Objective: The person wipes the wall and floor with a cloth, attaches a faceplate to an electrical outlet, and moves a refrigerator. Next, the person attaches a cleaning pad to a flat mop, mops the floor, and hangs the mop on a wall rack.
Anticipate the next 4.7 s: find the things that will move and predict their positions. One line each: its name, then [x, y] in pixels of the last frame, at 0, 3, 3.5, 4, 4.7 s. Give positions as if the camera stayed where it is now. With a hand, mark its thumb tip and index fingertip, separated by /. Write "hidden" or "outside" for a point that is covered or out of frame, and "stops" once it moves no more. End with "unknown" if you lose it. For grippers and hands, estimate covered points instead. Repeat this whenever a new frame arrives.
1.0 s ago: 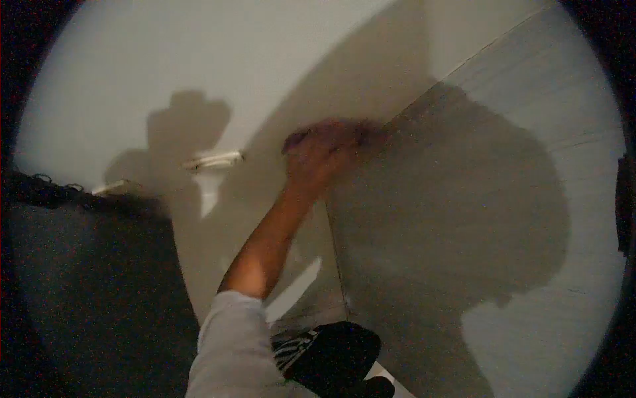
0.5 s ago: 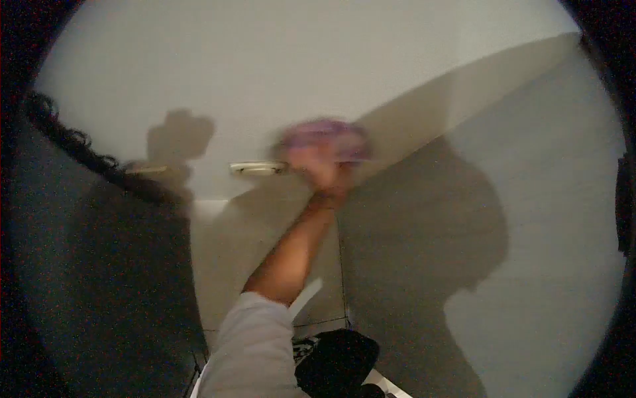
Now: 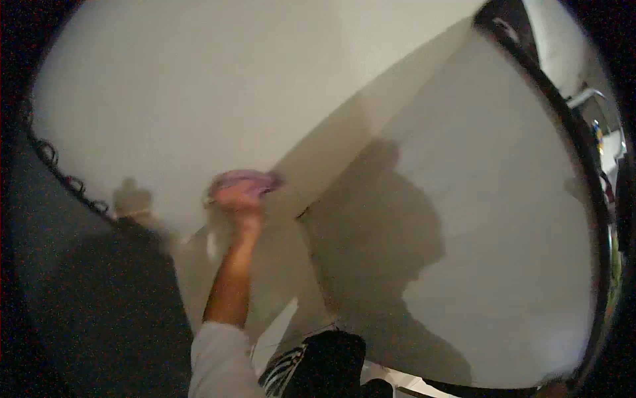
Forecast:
pink cleaning cloth: hidden hidden hidden [261, 340] [260, 361]

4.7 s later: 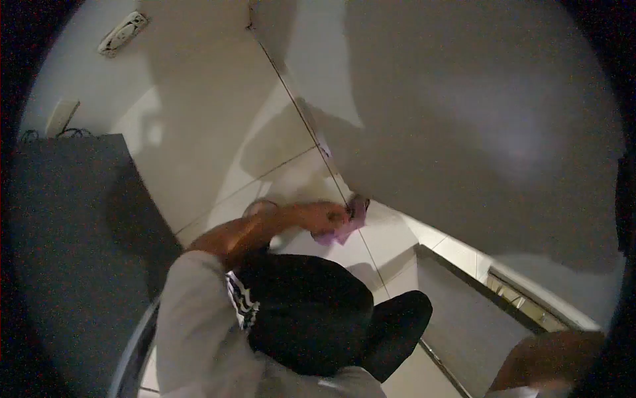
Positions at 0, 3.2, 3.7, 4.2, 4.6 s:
pink cleaning cloth: [347, 223] hidden hidden [370, 265] [466, 252]

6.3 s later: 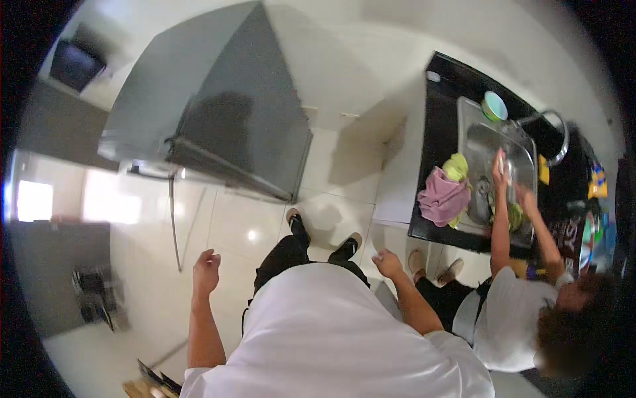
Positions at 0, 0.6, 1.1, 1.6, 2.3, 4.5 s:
left hand: [220, 256]/[215, 251] [249, 336]/[250, 336] [220, 336]/[224, 336] [215, 331]/[219, 331] [206, 295]/[211, 297] [243, 303]/[240, 301]
right hand: [372, 256]/[379, 252] [181, 396]/[169, 388] [133, 396]/[122, 395] [305, 296]/[307, 288] [341, 278]/[342, 279] [294, 215]/[297, 216]

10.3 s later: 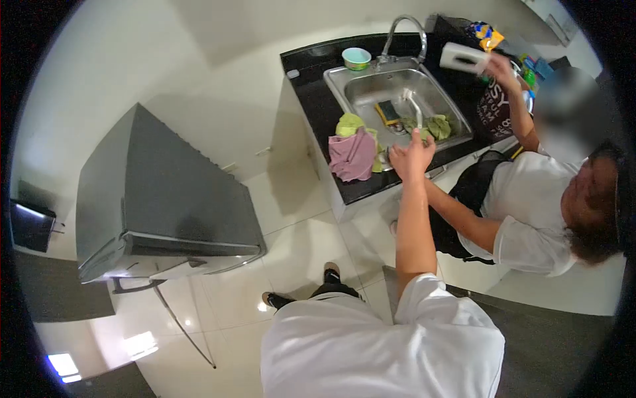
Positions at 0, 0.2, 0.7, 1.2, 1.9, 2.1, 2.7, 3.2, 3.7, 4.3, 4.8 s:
white outlet faceplate: [465, 60] [465, 60] [465, 60] [465, 60] [347, 212] [360, 201] [343, 130] [332, 94] [319, 106] [277, 122] [275, 165]
left hand: [267, 351]/[267, 350] [267, 351]/[268, 350] [259, 348]/[263, 348] [278, 357]/[280, 358] [287, 258]/[285, 251] [335, 214]/[334, 217] [328, 139]/[327, 131] [311, 100]/[311, 92] [306, 117]/[301, 114] [281, 156]/[280, 150] [277, 177]/[271, 165]
right hand: [416, 127]/[424, 134] [420, 135]/[425, 137] [367, 183]/[366, 184] [423, 157]/[408, 150] [369, 187]/[351, 197] [371, 187]/[355, 196] [381, 202]/[377, 206] [349, 159]/[361, 153] [358, 147]/[360, 134] [300, 143]/[307, 139] [294, 180]/[303, 166]

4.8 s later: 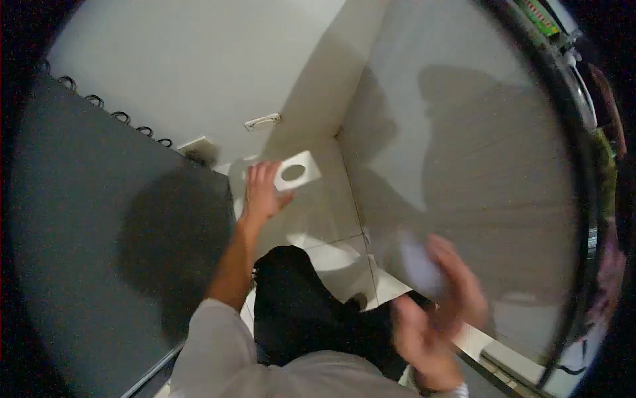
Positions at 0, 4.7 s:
white outlet faceplate: [294, 172] [263, 115]
left hand: [289, 191]/[280, 161] [258, 109]/[262, 111]
right hand: [403, 304]/[458, 261] [434, 299]/[473, 298]

